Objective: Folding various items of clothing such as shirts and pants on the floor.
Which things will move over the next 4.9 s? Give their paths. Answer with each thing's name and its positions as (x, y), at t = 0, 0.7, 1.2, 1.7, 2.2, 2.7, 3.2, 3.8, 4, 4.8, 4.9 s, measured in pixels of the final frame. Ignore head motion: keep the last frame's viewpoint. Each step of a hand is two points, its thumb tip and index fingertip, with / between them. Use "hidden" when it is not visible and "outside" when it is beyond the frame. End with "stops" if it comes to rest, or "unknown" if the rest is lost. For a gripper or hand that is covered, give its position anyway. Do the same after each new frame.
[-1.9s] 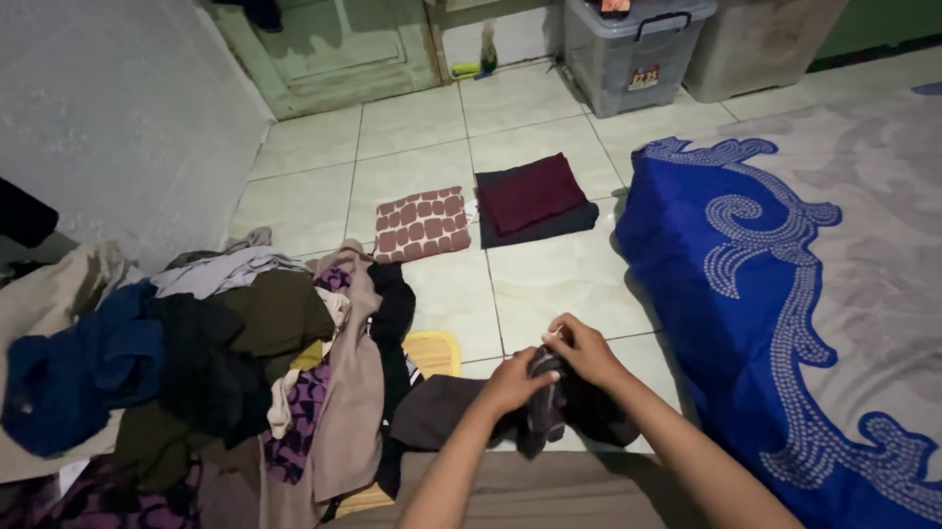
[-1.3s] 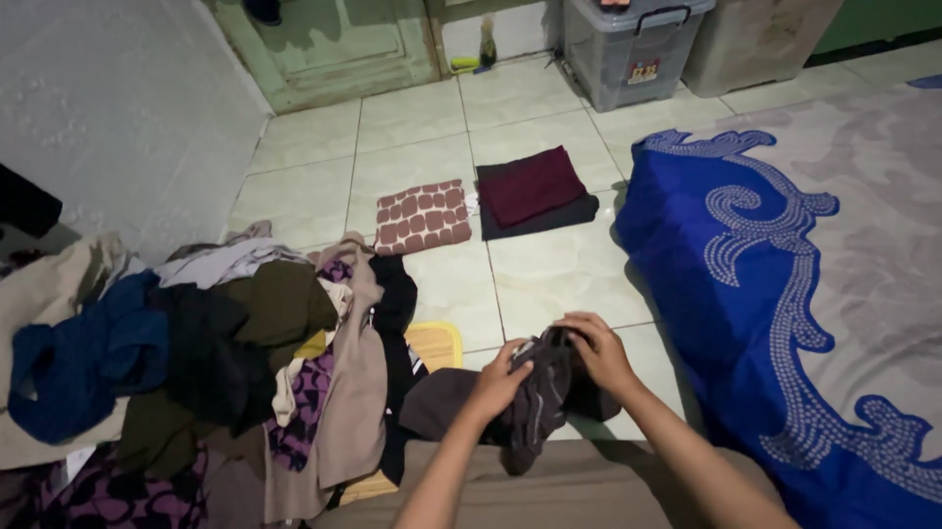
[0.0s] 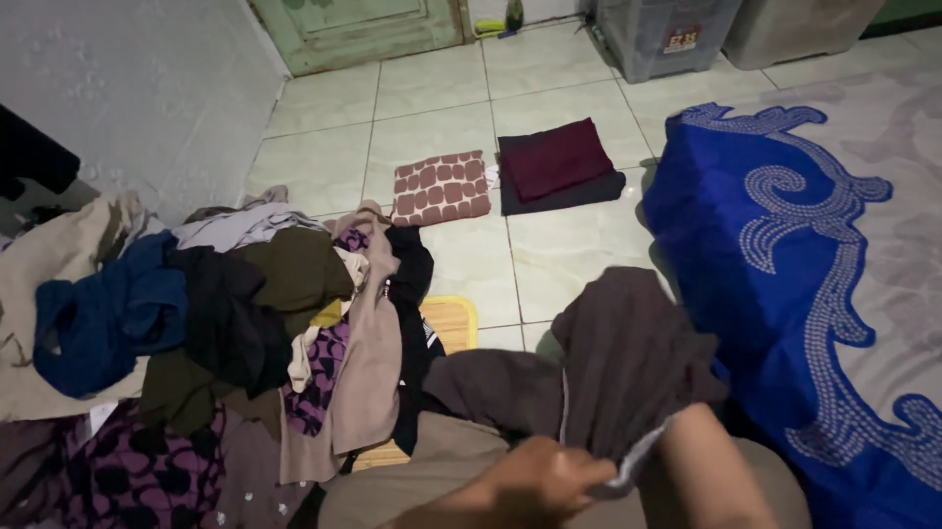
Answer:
dark brown pants: (611, 375) (589, 382) (561, 396) (558, 380) (517, 349) (546, 369) (574, 359) (602, 331) (621, 336) (594, 362) (598, 368)
right hand: (555, 377)/(547, 371) (557, 407)/(548, 391) (561, 394)/(548, 373) (622, 420)/(600, 394) (704, 302)/(715, 300) (555, 338)/(550, 338) (549, 342)/(550, 339) (562, 340)/(566, 335) (577, 358)/(581, 351) (577, 349)/(581, 339) (575, 351)/(580, 339)

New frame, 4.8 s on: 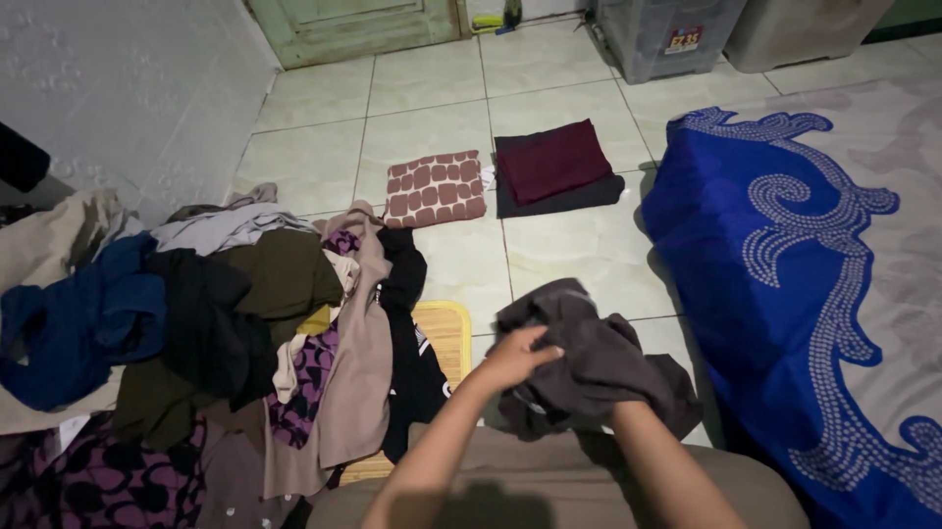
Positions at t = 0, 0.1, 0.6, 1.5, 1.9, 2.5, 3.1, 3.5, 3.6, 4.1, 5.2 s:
dark brown pants: (589, 364) (593, 371) (545, 377) (554, 388) (568, 384) (588, 345) (554, 294) (576, 253) (576, 266) (547, 362) (576, 310)
left hand: (563, 354)/(562, 340) (572, 370)/(576, 362) (465, 303)/(460, 310) (552, 341)/(559, 346) (516, 365)/(526, 356) (521, 376)/(543, 379) (489, 279)/(469, 264) (475, 159)/(447, 146) (474, 169)/(450, 153) (467, 272)/(453, 276) (430, 222)/(452, 230)
right hand: (572, 352)/(576, 341) (570, 353)/(575, 341) (580, 354)/(575, 348) (577, 343)/(549, 318) (629, 345)/(611, 342) (655, 283)/(649, 276) (681, 202)/(665, 189) (713, 115)/(697, 108) (689, 136)/(692, 127) (618, 293)/(599, 292) (708, 184)/(690, 195)

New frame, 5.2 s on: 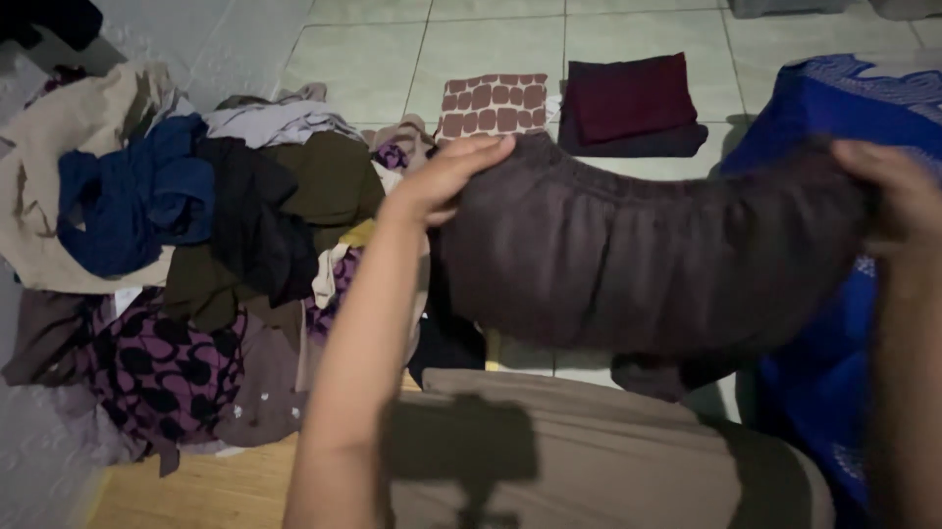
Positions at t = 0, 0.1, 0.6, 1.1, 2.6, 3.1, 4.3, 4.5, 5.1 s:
dark brown pants: (640, 264) (631, 268) (635, 295) (630, 275) (711, 199) (675, 233) (574, 298) (582, 297) (571, 300)
left hand: (506, 143)/(525, 156) (514, 141)/(529, 157) (648, 183)/(633, 166) (626, 189)/(636, 169) (563, 215)/(556, 217) (488, 264)/(479, 259) (453, 254)/(437, 264) (472, 247)/(451, 241) (447, 245)/(439, 229)
right hand: (829, 149)/(800, 160) (784, 154)/(763, 168) (670, 192)/(645, 172) (665, 170)/(676, 148) outside (874, 35)/(912, 67) (681, 283)/(694, 257) (686, 283)/(698, 258) (668, 246)/(668, 236)

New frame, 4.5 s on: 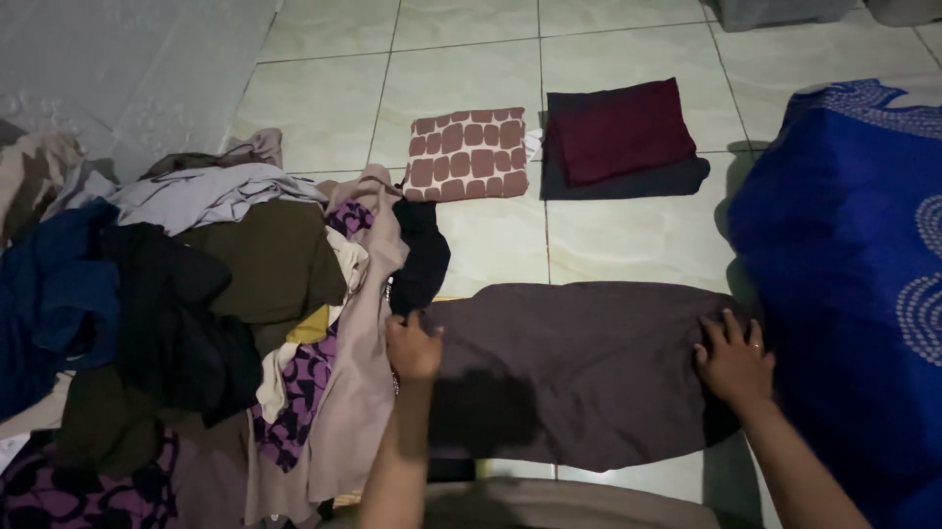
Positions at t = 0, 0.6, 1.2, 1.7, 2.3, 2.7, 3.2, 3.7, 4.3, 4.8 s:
left hand: (444, 326)/(419, 319) (415, 324)/(406, 304) (444, 343)/(431, 344) (477, 365)/(472, 376) (492, 345)/(475, 359) (490, 348)/(493, 349) (424, 319)/(426, 303) (467, 348)/(462, 314) (488, 470)/(489, 441) (426, 331)/(427, 340)
right hand: (694, 346)/(705, 315) (670, 307)/(668, 294) (668, 303)/(677, 291) (669, 314)/(671, 289) (668, 314)/(674, 290) (665, 310)/(670, 286) (666, 313)/(673, 290) (666, 308)/(671, 281) (677, 328)/(664, 304) (664, 318)/(667, 305)

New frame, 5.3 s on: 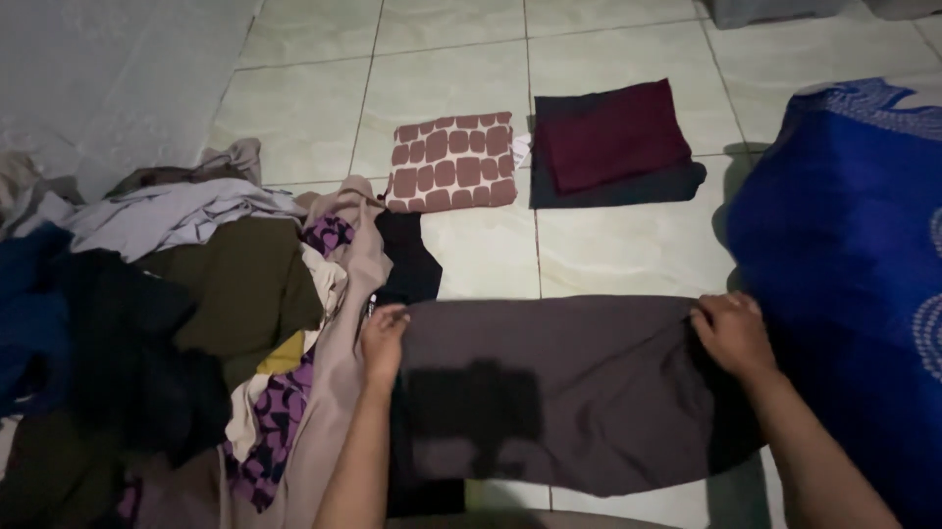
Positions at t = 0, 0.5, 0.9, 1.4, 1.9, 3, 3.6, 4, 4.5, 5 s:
dark brown pants: (571, 392) (594, 385) (586, 382) (585, 386) (575, 355) (590, 354) (577, 356) (578, 361) (535, 359) (578, 347)
left hand: (411, 318)/(403, 307) (502, 363)/(491, 328) (464, 363)/(446, 329) (445, 464)/(452, 434) (434, 390)/(426, 381) (481, 357)/(460, 319) (527, 363)/(513, 328) (595, 399)/(580, 363) (585, 326)/(578, 317) (582, 326)/(577, 298)
right hand: (692, 313)/(697, 302) (540, 385)/(532, 351) (656, 347)/(667, 309) (665, 472)/(646, 444) (671, 362)/(667, 365) (609, 367)/(612, 329) (715, 371)/(762, 340) (722, 365)/(770, 319) (576, 425)/(567, 400) (605, 378)/(615, 381)

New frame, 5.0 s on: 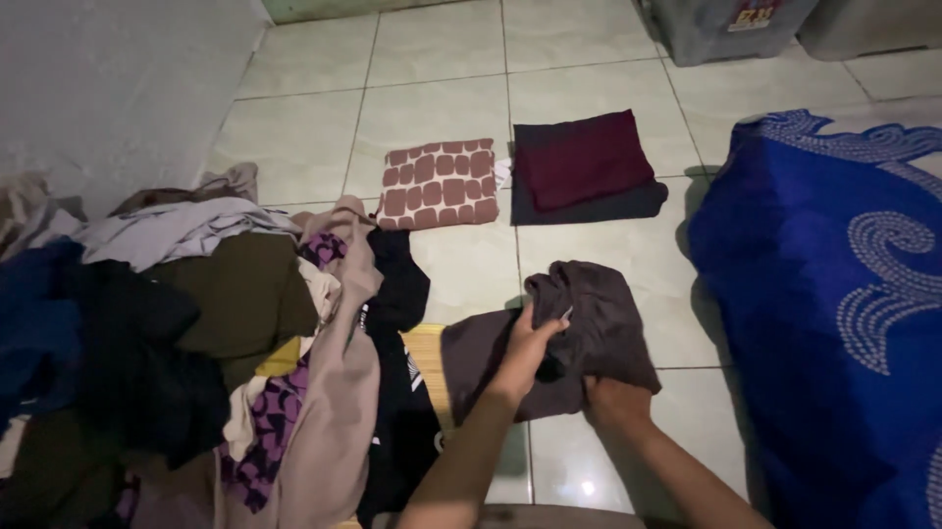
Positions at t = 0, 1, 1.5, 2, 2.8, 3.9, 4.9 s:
dark brown pants: (559, 345) (553, 363) (556, 357) (555, 368) (569, 345) (437, 147) (350, 165)
left hand: (561, 322)/(558, 298) (522, 373)/(505, 371) (526, 365)/(522, 328) (531, 381)/(521, 350) (513, 356)/(483, 331) (396, 182)/(387, 164) outside
right hand: (586, 376)/(595, 379) (605, 347)/(606, 323) (579, 355)/(577, 319) (595, 344)/(607, 312) (633, 340)/(633, 315) (491, 166)/(500, 144) (200, 224)/(187, 174)

